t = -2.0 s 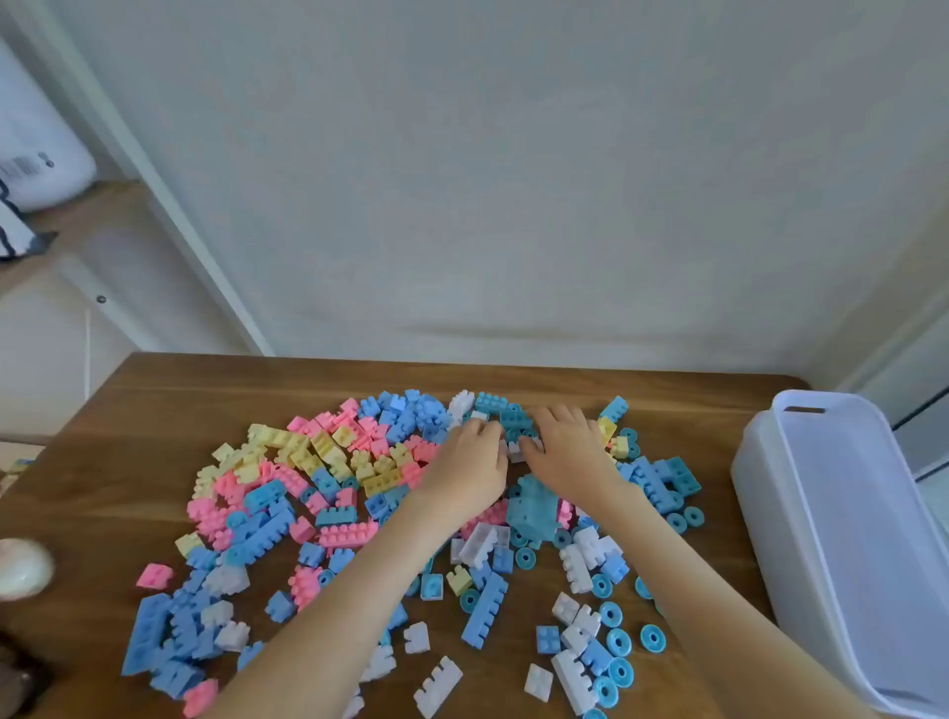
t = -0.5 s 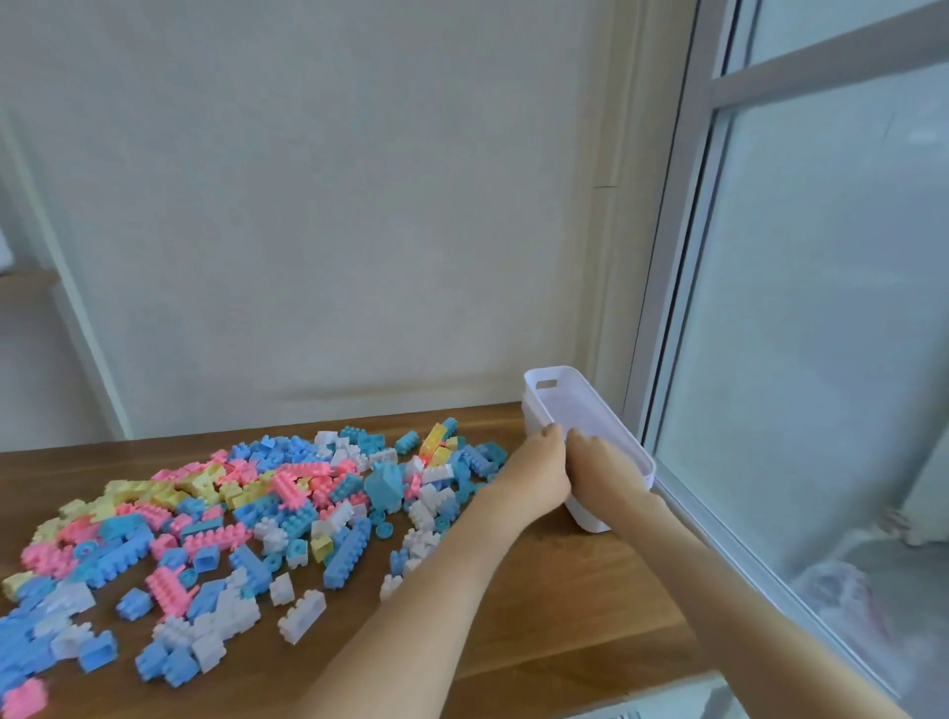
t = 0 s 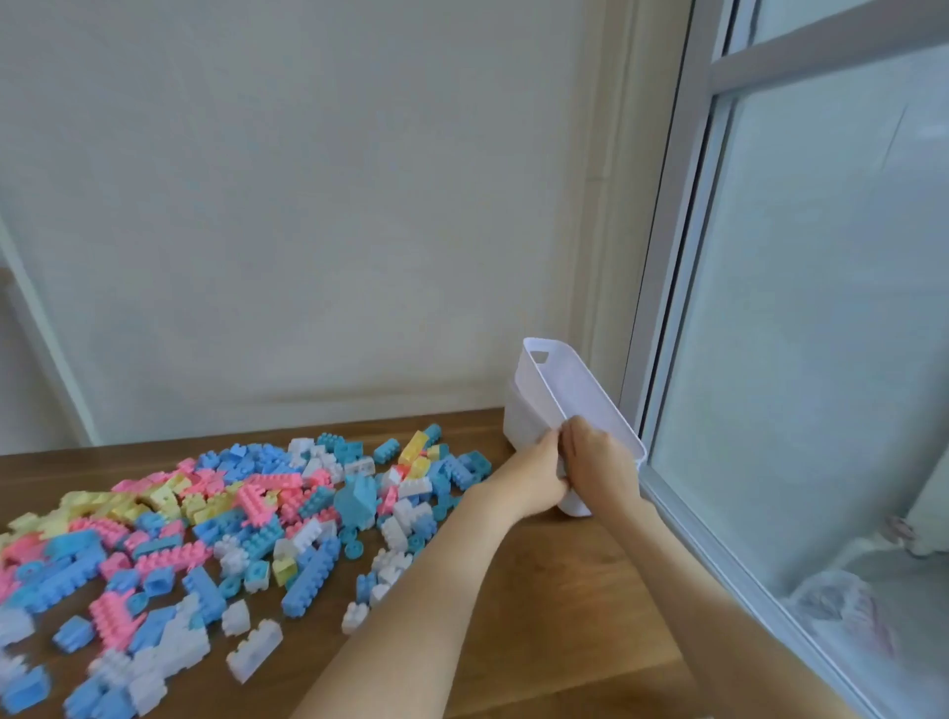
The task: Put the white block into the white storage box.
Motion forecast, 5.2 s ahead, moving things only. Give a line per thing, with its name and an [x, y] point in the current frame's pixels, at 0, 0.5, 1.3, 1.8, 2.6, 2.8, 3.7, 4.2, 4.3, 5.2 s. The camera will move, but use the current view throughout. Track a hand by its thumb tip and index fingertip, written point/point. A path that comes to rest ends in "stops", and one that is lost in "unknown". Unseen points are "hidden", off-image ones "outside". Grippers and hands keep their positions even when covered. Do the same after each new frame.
white storage box: [572, 408] [553, 393] [581, 534] [598, 536] stops
long white block: [380, 596] [380, 596] [380, 596] [380, 596] [375, 599] [392, 555] hidden hidden hidden hidden
long white block: [254, 651] [254, 651] [254, 651] [254, 651] [254, 651] [254, 651] [254, 651] [265, 634] [267, 632] hidden
white block: [384, 565] [384, 565] [384, 565] [384, 565] [384, 565] [384, 565] [384, 565] [378, 570] [375, 569] [447, 484]
left hand: [567, 474]/[561, 431] [549, 434]/[529, 404] [550, 557]/[552, 558] [501, 570]/[504, 492] [363, 602]/[353, 544] [361, 592]/[355, 558] [477, 525]/[493, 491] [273, 631]/[247, 575] [262, 629]/[261, 576] [388, 535]/[386, 489]
right hand: [583, 493]/[586, 472] [605, 443]/[602, 463] [675, 544]/[646, 552] [521, 562]/[506, 546] [377, 597]/[375, 580] [381, 562]/[379, 533] [517, 522]/[519, 474] [356, 586]/[363, 523] [358, 582]/[359, 531] [438, 492]/[429, 468]

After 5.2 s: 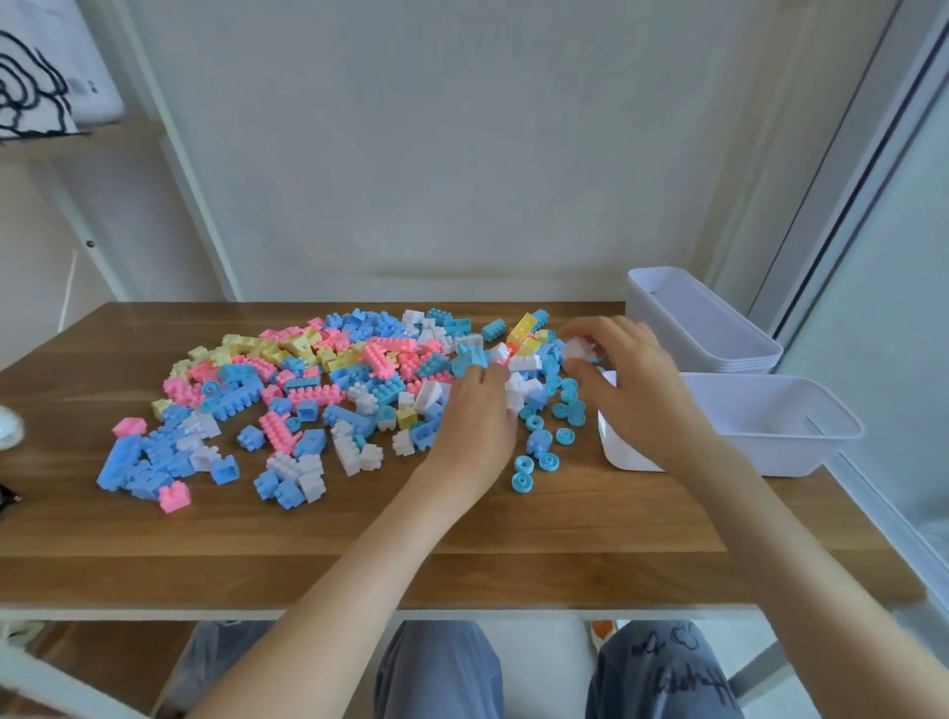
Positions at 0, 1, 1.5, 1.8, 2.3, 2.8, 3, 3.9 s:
white block: hidden [492, 411] [490, 420] [486, 425] [550, 341] hidden hidden hidden
white block: [348, 452] [380, 452] [394, 452] [394, 454] [448, 402] [603, 380] [669, 371] hidden
left hand: [512, 394]/[509, 353] [416, 461]/[368, 394] [401, 448]/[366, 403] [404, 442]/[384, 431] [466, 393]/[443, 372] [664, 331]/[646, 334] [660, 339]/[661, 342] [544, 400]/[535, 336]
right hand: [570, 357]/[562, 332] [494, 417]/[491, 376] [489, 424]/[474, 393] [478, 424]/[467, 402] [553, 340]/[544, 326] [711, 374]/[728, 354] [670, 383]/[675, 337] [587, 383]/[569, 357]

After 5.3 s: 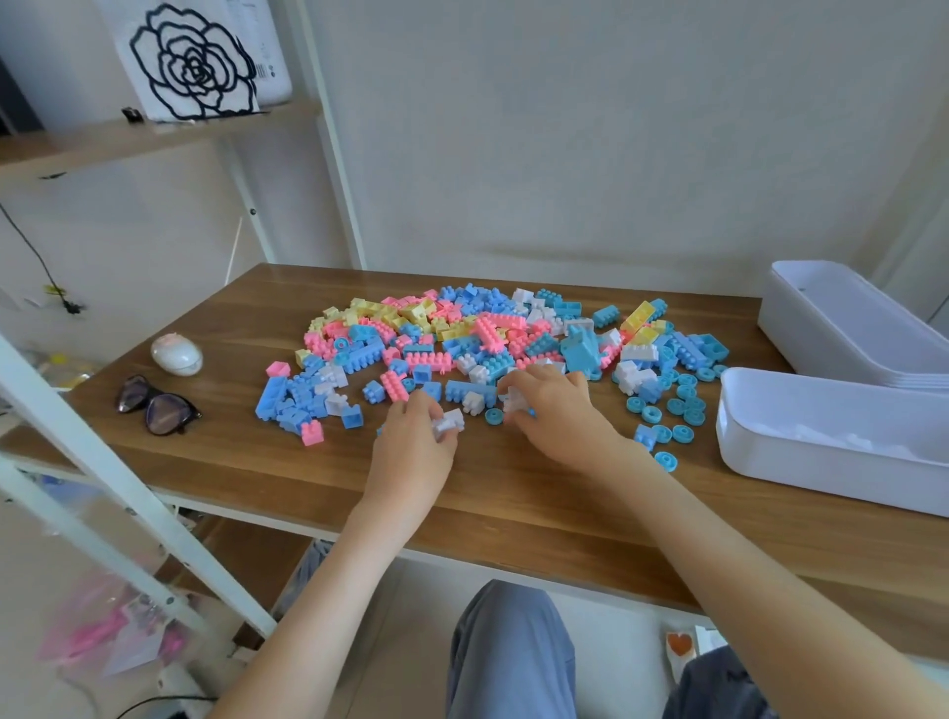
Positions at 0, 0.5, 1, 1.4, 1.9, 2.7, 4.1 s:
small white block: [449, 422] [665, 356] hidden hidden hidden hidden hidden
small white block: [513, 400] [756, 345] hidden hidden hidden hidden hidden
small white block: hidden [456, 421] [456, 421] [456, 421] [456, 421] [437, 400] hidden
white block: hidden hidden hidden hidden hidden [631, 376] [638, 350]
left hand: [450, 418]/[440, 407] [677, 356]/[662, 331] [710, 378]/[719, 349] [460, 405]/[437, 369] [440, 412]/[434, 391] [423, 396]/[424, 373] [495, 395]/[520, 384]
right hand: [509, 398]/[497, 378] [734, 344]/[740, 332] [804, 360]/[804, 322] [504, 413]/[477, 375] [483, 396]/[474, 378] [479, 385]/[477, 370] [623, 391]/[626, 352]

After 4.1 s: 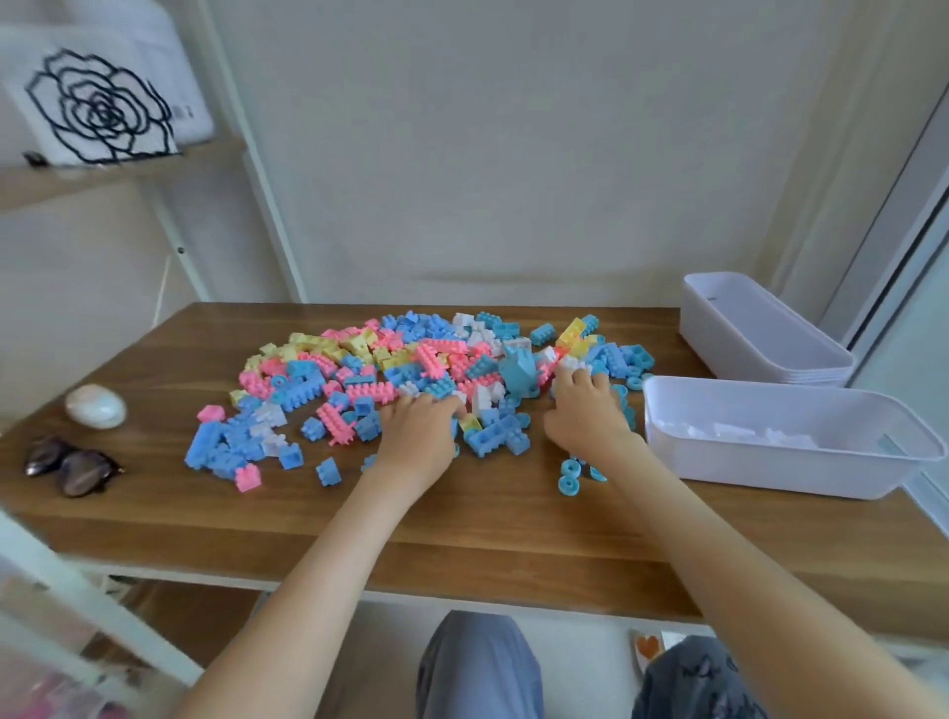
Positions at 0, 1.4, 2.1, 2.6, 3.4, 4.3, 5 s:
white block: [571, 366] [544, 380] [646, 373] hidden hidden hidden hidden
white block: [480, 399] [503, 358] [570, 378] hidden hidden hidden hidden
small white block: hidden hidden hidden [509, 407] [509, 407] [506, 407] [532, 420]
left hand: [438, 422]/[462, 408] [513, 352]/[503, 350] [589, 342]/[586, 363] [736, 410]/[717, 378] [428, 393]/[472, 375] [467, 397]/[456, 408] [465, 414]/[450, 432]
right hand: [560, 406]/[561, 369] [562, 373]/[540, 358] [658, 366]/[623, 352] [761, 391]/[746, 367] [565, 392]/[563, 360] [517, 394]/[497, 390] [542, 408]/[518, 415]

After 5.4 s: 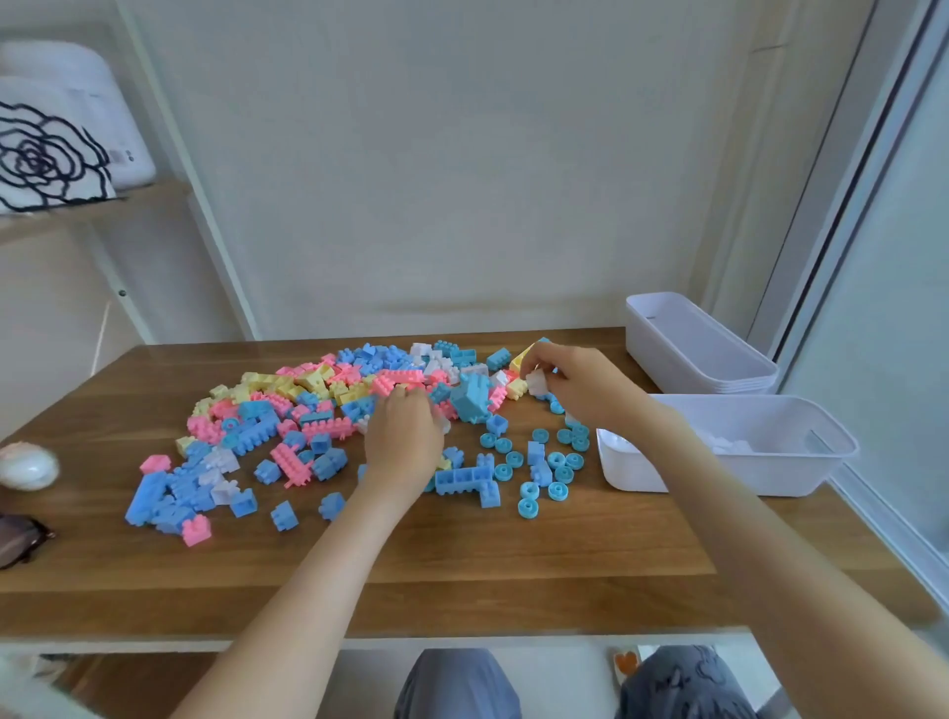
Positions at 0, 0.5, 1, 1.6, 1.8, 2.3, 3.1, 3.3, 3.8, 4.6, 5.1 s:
white storage box: [727, 445] [727, 445] [727, 445] [727, 445] [727, 445] [727, 445] [727, 445] [727, 445] [727, 445] [727, 445] [682, 449]
small white block: [537, 384] [674, 423] hidden hidden hidden hidden hidden hidden hidden hidden hidden
small white block: [443, 424] [637, 410] hidden hidden hidden hidden hidden hidden hidden hidden hidden
small white block: hidden [415, 433] [415, 433] [415, 433] [415, 433] [415, 433] hidden hidden hidden [680, 440] hidden
left hand: [432, 399]/[428, 406] [638, 398]/[640, 399] [571, 393]/[583, 357] [379, 430]/[367, 398] [388, 438]/[372, 420] [385, 430]/[376, 431] [388, 426]/[386, 406] [373, 427]/[377, 412] [415, 423]/[415, 407] [628, 410]/[652, 405] [603, 413]/[621, 409]
right hand: [557, 369]/[523, 373] [679, 397]/[657, 396] [643, 386]/[619, 374] [511, 390]/[506, 328] [497, 405]/[483, 353] [495, 393]/[494, 380] [413, 429]/[398, 425] [417, 424]/[406, 412] [440, 406]/[437, 408] [699, 425]/[678, 428] [656, 423]/[641, 419]

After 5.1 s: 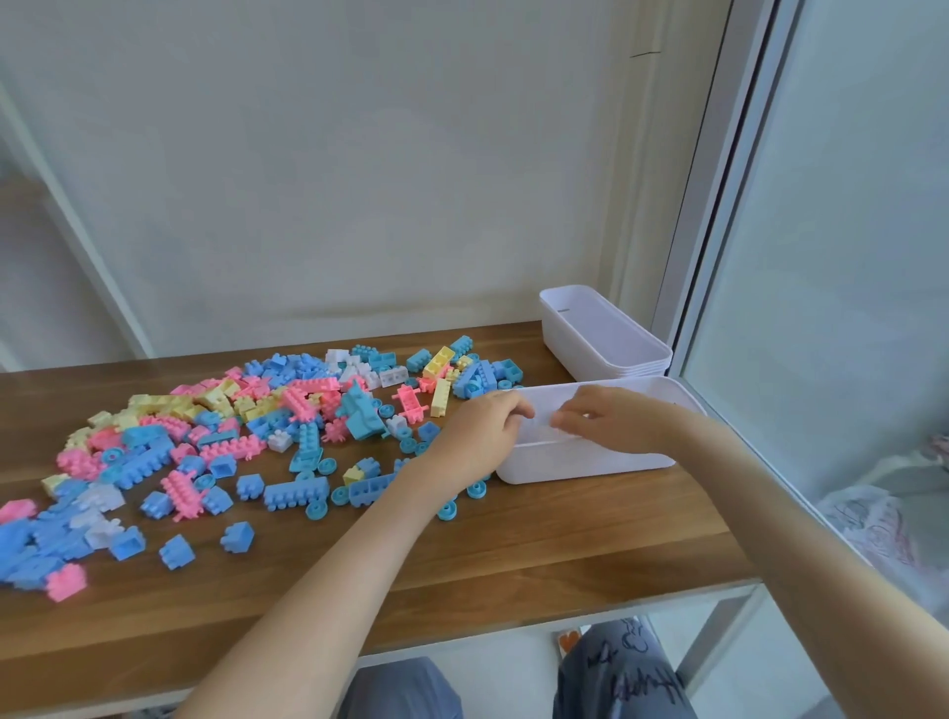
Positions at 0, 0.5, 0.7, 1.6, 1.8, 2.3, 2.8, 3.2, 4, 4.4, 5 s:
white block: [102, 532] [102, 532] [102, 532] [131, 521] [137, 519] [138, 500] [478, 383] hidden hidden hidden hidden
small white block: [280, 440] [280, 440] [280, 440] [280, 440] [280, 440] [280, 440] [280, 440] [280, 440] [280, 440] [264, 449] [206, 437]
left hand: [515, 408]/[533, 402] [420, 403]/[443, 385] [347, 423]/[357, 397] [116, 520]/[107, 495] [116, 530]/[139, 500] [134, 496]/[129, 475] [486, 379]/[486, 362] [376, 392]/[392, 380] [127, 506]/[100, 477] [122, 509]/[103, 482] [142, 506]/[114, 484]
right hand: [564, 413]/[553, 410] [518, 388]/[506, 380] [414, 420]/[401, 397] [333, 414]/[318, 401] [304, 421]/[286, 413] [309, 431]/[288, 424] [521, 367]/[513, 365] [459, 375]/[455, 363] [287, 441]/[279, 401] [266, 453]/[259, 427] [197, 435]/[187, 428]

